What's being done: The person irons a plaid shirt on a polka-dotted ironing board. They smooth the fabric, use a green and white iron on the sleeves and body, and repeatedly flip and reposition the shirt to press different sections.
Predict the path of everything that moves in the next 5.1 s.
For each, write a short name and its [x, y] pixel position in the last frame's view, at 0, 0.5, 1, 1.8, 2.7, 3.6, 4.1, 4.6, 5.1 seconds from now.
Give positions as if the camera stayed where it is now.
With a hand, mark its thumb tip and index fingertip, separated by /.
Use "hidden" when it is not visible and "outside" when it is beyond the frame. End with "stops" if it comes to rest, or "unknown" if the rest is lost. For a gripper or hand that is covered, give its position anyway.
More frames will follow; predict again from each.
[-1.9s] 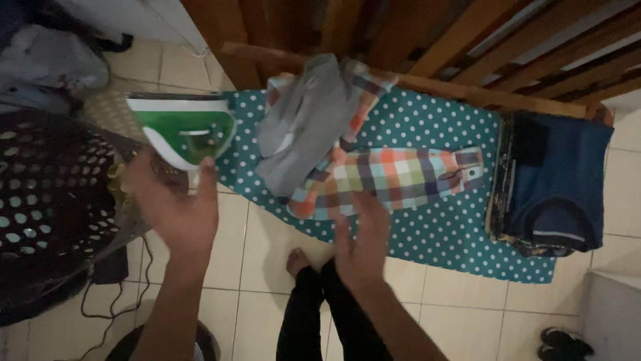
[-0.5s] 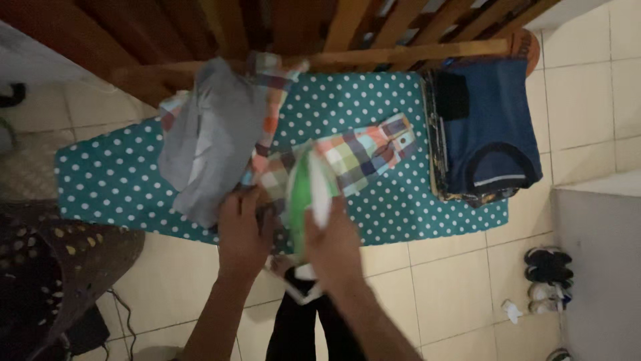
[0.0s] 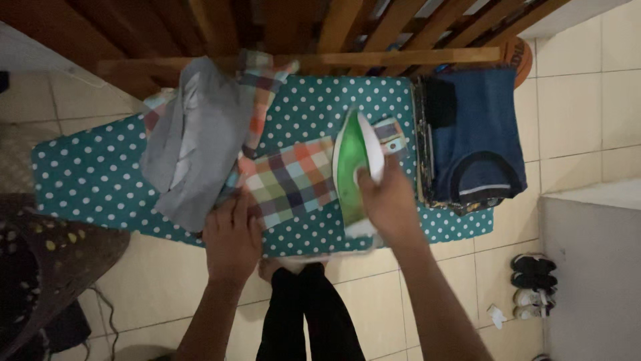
green and white iron: [357, 170] [361, 165] [326, 190] [271, 238] [296, 200] [224, 297] outside [41, 183] [41, 183]
plaid shirt with grey hood: [240, 158] [242, 157] [241, 157] [236, 161] [237, 153] [239, 164] [253, 150] [274, 157] [258, 203]
left hand: [254, 218]/[245, 194] [255, 219]/[247, 194] [253, 220]/[245, 193] [208, 249]/[205, 231] [215, 250]/[218, 231] [222, 306]/[218, 316] [60, 226]/[29, 210] [130, 247]/[114, 254] [208, 240]/[202, 221]
right hand: [364, 170]/[379, 162] [367, 168]/[380, 158] [337, 207]/[346, 185] [289, 271]/[281, 243] [295, 207]/[326, 184] [204, 342]/[221, 307] [206, 244]/[228, 198] [289, 235]/[288, 226] [254, 344]/[269, 338]

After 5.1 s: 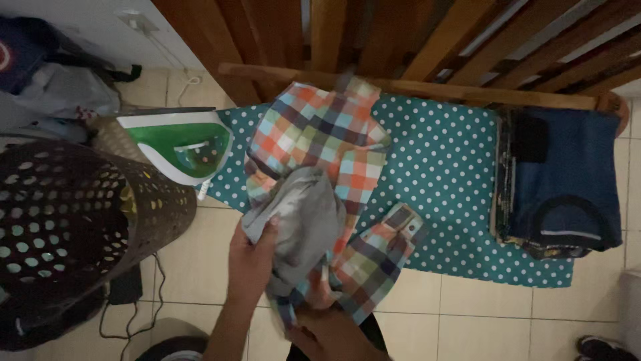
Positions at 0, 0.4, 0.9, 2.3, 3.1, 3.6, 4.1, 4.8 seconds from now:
green and white iron: [182, 143] [182, 143] [182, 143] [182, 143] [182, 143] [182, 143] [182, 143] [139, 209]
plaid shirt with grey hood: [320, 201] [308, 196] [300, 202] [331, 153] [323, 148] [319, 147] [321, 149] [311, 149]
left hand: [277, 221]/[272, 205] [251, 262]/[256, 222] [184, 251]/[181, 223] [263, 232]/[274, 212] [339, 223]/[318, 154] [314, 230]/[328, 204] [297, 245]/[290, 216] [161, 238]/[153, 232]
right hand: [293, 333]/[306, 332] [325, 167]/[322, 160] [356, 161]/[357, 160] [418, 213]/[435, 193] [426, 218]/[435, 208] [398, 210]/[403, 171] [418, 226]/[447, 196] [169, 321]/[179, 267]

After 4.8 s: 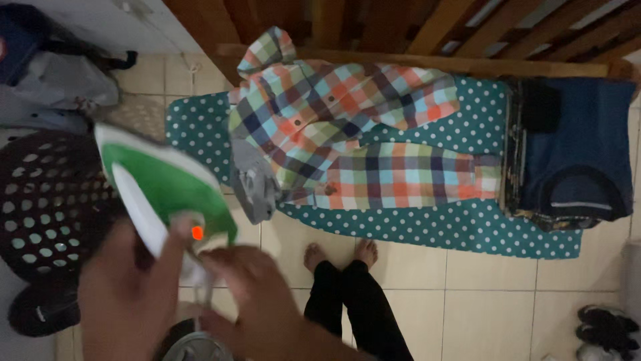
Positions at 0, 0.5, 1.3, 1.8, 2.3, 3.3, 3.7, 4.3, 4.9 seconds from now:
green and white iron: [168, 201] [343, 229] [373, 203] [431, 202] [462, 176] [463, 199] [450, 197] [424, 211] [351, 209]
left hand: [191, 229]/[182, 223] [319, 192]/[321, 189] [313, 181]/[308, 176] [386, 180]/[382, 153] [386, 185]/[379, 147] [387, 183]/[380, 147] [338, 202]/[329, 170] [304, 212]/[298, 181] [318, 199]/[301, 170]
right hand: [202, 309]/[208, 256] [341, 240]/[342, 244] [370, 216]/[377, 210] [437, 209]/[436, 213] [467, 178]/[464, 186] [466, 203]/[465, 206] [449, 202]/[451, 203] [425, 216]/[436, 215] [341, 228]/[353, 229]

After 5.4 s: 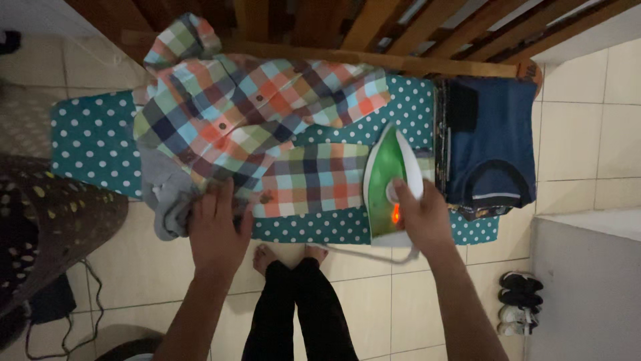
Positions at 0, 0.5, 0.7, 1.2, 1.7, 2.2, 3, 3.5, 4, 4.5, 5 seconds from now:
green and white iron: [393, 186] [365, 202] [318, 205] [363, 206] [347, 233] [79, 238] [61, 142] stops
plaid shirt with grey hood: [258, 130] [258, 130] [258, 130] [258, 130] [258, 130] [258, 130] [270, 141] [286, 173] [276, 231] [314, 193] [288, 181]
left hand: [250, 211]/[228, 180] [239, 208]/[230, 181] [232, 207]/[228, 181] [229, 211]/[228, 181] [247, 240]/[241, 222] [132, 276]/[124, 262] [154, 240]/[131, 237] [264, 262]/[262, 252] [209, 164]/[204, 169] [257, 215]/[240, 209] [248, 170]/[233, 156]
right hand: [398, 184]/[400, 192] [367, 209]/[369, 207] [316, 223]/[320, 212] [362, 209]/[373, 214] [350, 246]/[352, 247] [176, 296]/[178, 265] [350, 211]/[349, 205] [420, 265]/[422, 255] [404, 120]/[419, 97] [348, 169]/[359, 139] [354, 157]/[371, 121]

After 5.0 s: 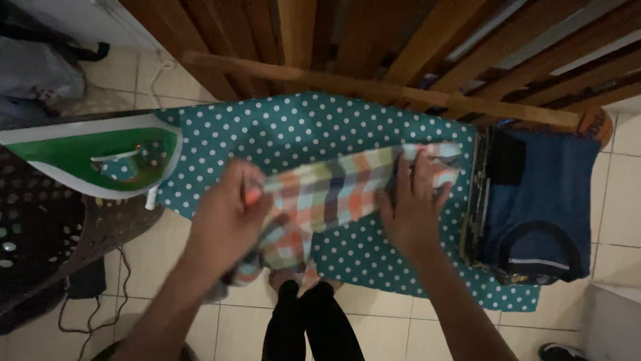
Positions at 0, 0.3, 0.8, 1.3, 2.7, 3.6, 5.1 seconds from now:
green and white iron: [100, 155] [100, 155] [100, 155] [100, 155] [331, 169] [412, 190] [367, 183]
plaid shirt with grey hood: [306, 211] [299, 184] stops
left hand: [269, 193]/[258, 177] [273, 148]/[273, 124] [281, 178]/[266, 143] [287, 177]/[273, 139] [280, 189]/[260, 151] stops
right hand: [381, 191]/[405, 156] [389, 166]/[412, 132] [392, 172]/[404, 141] [142, 223]/[156, 179] [328, 164]/[344, 166] [422, 183]/[425, 187] [373, 179]/[383, 185]

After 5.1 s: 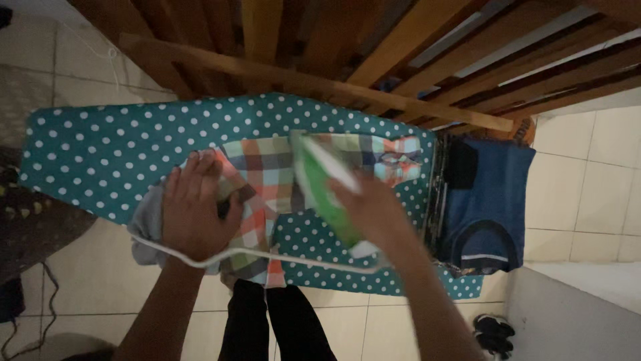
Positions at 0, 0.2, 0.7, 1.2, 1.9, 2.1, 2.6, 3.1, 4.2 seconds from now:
green and white iron: [330, 191] [388, 195] [274, 187] [390, 201] [362, 188] [386, 209] [262, 166] [357, 173] [46, 163]
right hand: [336, 186]/[345, 191] [393, 187]/[394, 191] [262, 191]/[280, 184] [393, 191]/[393, 193] [364, 176]/[373, 175] [387, 203]/[392, 216] [261, 175]/[275, 163] [371, 161]/[361, 167] [191, 221]/[207, 198]

